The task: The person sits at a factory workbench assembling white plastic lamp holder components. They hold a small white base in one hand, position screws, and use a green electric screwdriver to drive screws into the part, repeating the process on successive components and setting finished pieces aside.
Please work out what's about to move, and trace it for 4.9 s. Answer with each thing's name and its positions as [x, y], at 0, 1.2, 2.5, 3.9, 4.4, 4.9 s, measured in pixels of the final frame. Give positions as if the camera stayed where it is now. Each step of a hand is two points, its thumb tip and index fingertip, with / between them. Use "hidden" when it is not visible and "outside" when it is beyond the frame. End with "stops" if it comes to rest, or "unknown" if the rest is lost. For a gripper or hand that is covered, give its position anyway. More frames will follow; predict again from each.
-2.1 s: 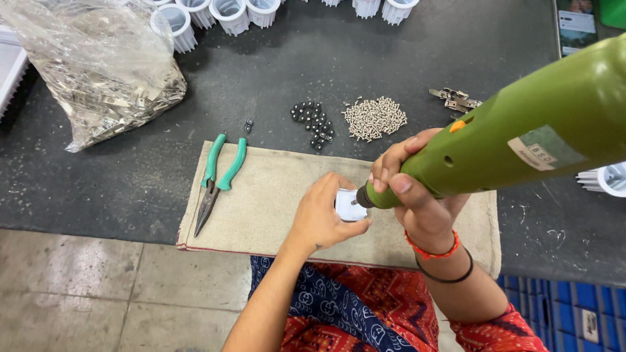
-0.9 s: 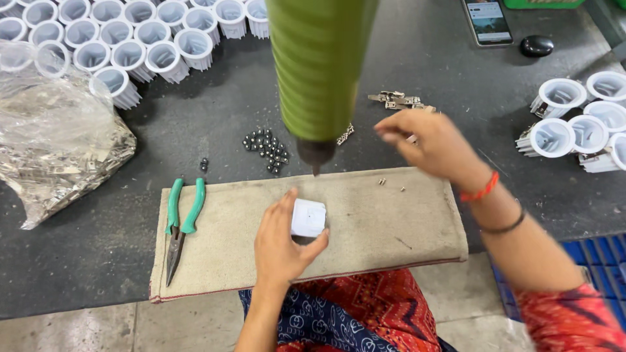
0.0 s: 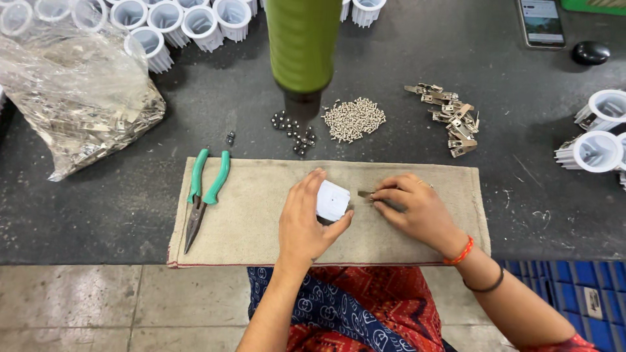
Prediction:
metal contact clip: [369, 195] [334, 196] [338, 200] hidden [345, 199] [343, 195]
left hand: [349, 212]/[321, 171] [344, 209]/[325, 172] [347, 204]/[332, 172] [351, 205]/[335, 169] stops
right hand: [378, 206]/[376, 198] [336, 206]/[341, 196] [357, 147]/[357, 135] [353, 203]/[344, 196] [353, 191]/[348, 184] [376, 132]/[371, 119]

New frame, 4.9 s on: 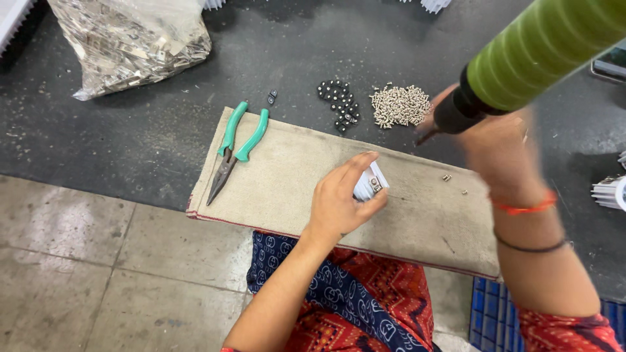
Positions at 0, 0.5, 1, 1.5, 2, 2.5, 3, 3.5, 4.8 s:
green electric screwdriver: [538, 54] [555, 72] [537, 138] [532, 142] [524, 171] [503, 156] [564, 86] [455, 39] [455, 39]
left hand: [384, 191]/[374, 153] [384, 189]/[368, 155] [386, 190]/[370, 155] [385, 190]/[370, 155] [390, 195]/[372, 158] [394, 197]/[378, 161] [390, 197]/[367, 146] [382, 190]/[363, 166] [359, 204]/[358, 156]
right hand: [431, 125]/[430, 111] [489, 79]/[519, 38] [475, 143]/[484, 128] [469, 148]/[481, 133] [459, 168]/[488, 146] [464, 166]/[487, 141] [469, 142]/[485, 101] [380, 187]/[389, 171] [357, 203]/[371, 193]

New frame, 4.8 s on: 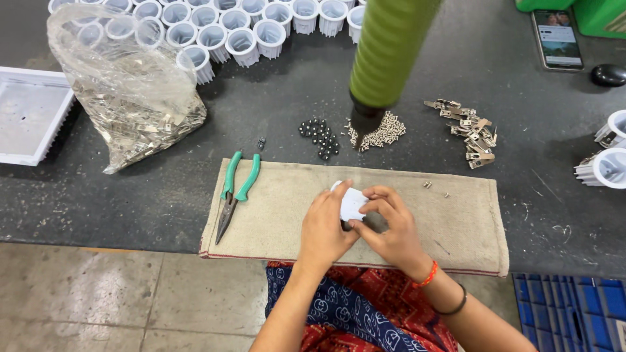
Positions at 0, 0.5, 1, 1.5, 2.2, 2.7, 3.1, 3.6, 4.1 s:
metal contact clip: [434, 104] [435, 102] [436, 101] [395, 198] [355, 202] stops
left hand: [356, 223]/[345, 179] [361, 217]/[346, 181] [366, 217]/[343, 178] [366, 218]/[342, 179] [364, 220]/[346, 179] [364, 219]/[346, 177] [364, 212]/[350, 179] stops
right hand: [352, 222]/[363, 209] [446, 140]/[447, 135] [430, 105]/[425, 97] [394, 199]/[391, 185] [360, 216]/[361, 199] [360, 213]/[364, 200] [373, 191]/[372, 185] [388, 148]/[388, 143] [391, 149]/[394, 144]

